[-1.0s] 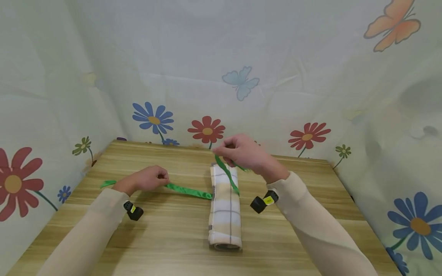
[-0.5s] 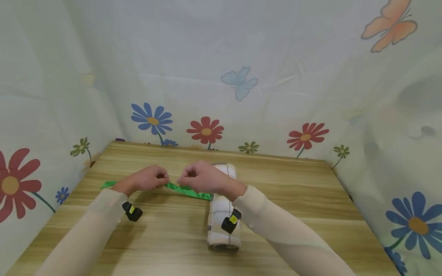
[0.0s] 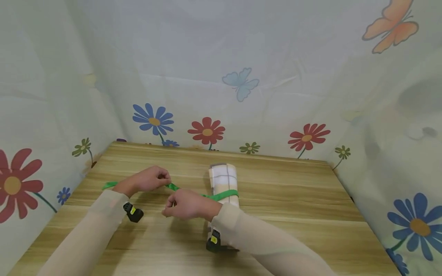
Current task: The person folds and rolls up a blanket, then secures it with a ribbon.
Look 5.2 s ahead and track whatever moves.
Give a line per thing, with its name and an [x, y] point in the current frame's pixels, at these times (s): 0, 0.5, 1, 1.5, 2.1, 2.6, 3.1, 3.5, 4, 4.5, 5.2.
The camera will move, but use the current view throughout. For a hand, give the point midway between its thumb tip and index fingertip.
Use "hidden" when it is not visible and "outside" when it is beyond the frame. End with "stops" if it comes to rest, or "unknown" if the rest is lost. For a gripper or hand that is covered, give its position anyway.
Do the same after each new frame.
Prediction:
green ribbon: [220, 196] [215, 199] [212, 201] [210, 201] [175, 190] [201, 206] [203, 192] [211, 188] [228, 189] [232, 186] [236, 194]
left hand: [167, 182] [168, 182] [167, 182] [159, 182] [143, 182] [167, 171] [190, 167] [198, 179] [223, 180] [224, 185] [226, 188]
right hand: [163, 212] [166, 223] [160, 232] [159, 236] [167, 213] [176, 179] [197, 172] [211, 165] [231, 164] [260, 169] [288, 207]

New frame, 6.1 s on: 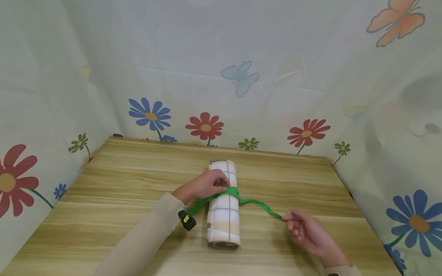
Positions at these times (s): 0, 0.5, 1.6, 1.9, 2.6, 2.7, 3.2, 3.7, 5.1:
right hand: [281, 210] [242, 185] [227, 192] [227, 192] [228, 192] [228, 191] [229, 191] [229, 189] [227, 188]

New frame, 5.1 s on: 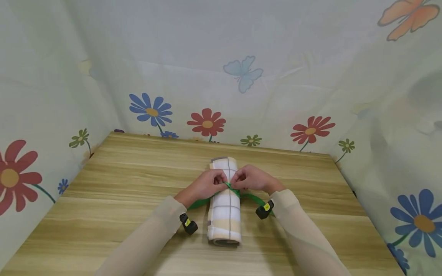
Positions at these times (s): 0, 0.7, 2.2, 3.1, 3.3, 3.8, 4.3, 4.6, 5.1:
left hand: [223, 184] [224, 183] [209, 197] [207, 199] stops
right hand: [228, 186] [228, 183] [228, 176] [229, 179] [230, 181] [228, 178] [232, 170] [231, 180] [233, 174]

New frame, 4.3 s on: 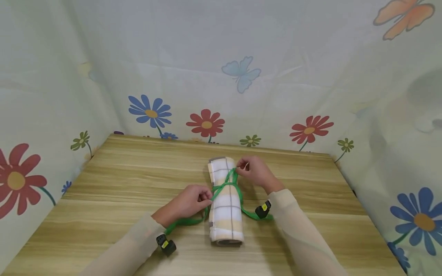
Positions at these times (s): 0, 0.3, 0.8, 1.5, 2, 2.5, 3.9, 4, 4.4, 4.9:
left hand: [208, 200] [210, 199] [210, 201] [211, 199] [211, 200] [210, 198] [204, 194] [201, 194] [194, 193] [201, 194]
right hand: [232, 170] [231, 180] [233, 174] [235, 180] [251, 164] unknown

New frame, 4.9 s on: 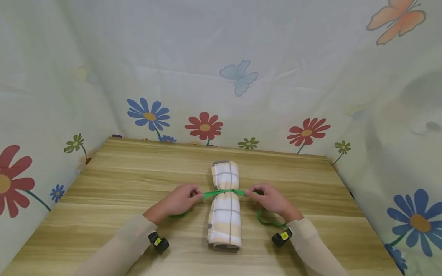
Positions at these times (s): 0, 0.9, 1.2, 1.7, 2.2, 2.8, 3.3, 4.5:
left hand: [199, 196] [209, 195] [210, 191] [213, 185] [217, 183] [219, 180] [222, 178] [215, 178]
right hand: [242, 194] [241, 194] [241, 195] [240, 195] [238, 194] [235, 194] [236, 194] [275, 208]

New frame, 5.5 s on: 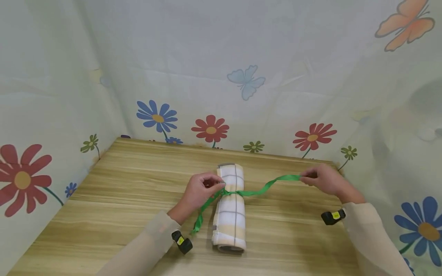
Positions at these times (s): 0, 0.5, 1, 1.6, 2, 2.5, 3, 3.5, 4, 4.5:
green ribbon: [232, 192] [233, 193] [230, 192] [230, 192] [228, 190] [224, 193] [223, 196] [224, 191] stops
left hand: [221, 183] [220, 186] [222, 187] [221, 185] [221, 184] [225, 185] [227, 185] [216, 175] [211, 183] [199, 190]
right hand: [293, 179] [252, 139] [212, 141] [230, 155] [230, 171] [223, 186] [224, 184] [226, 183] stops

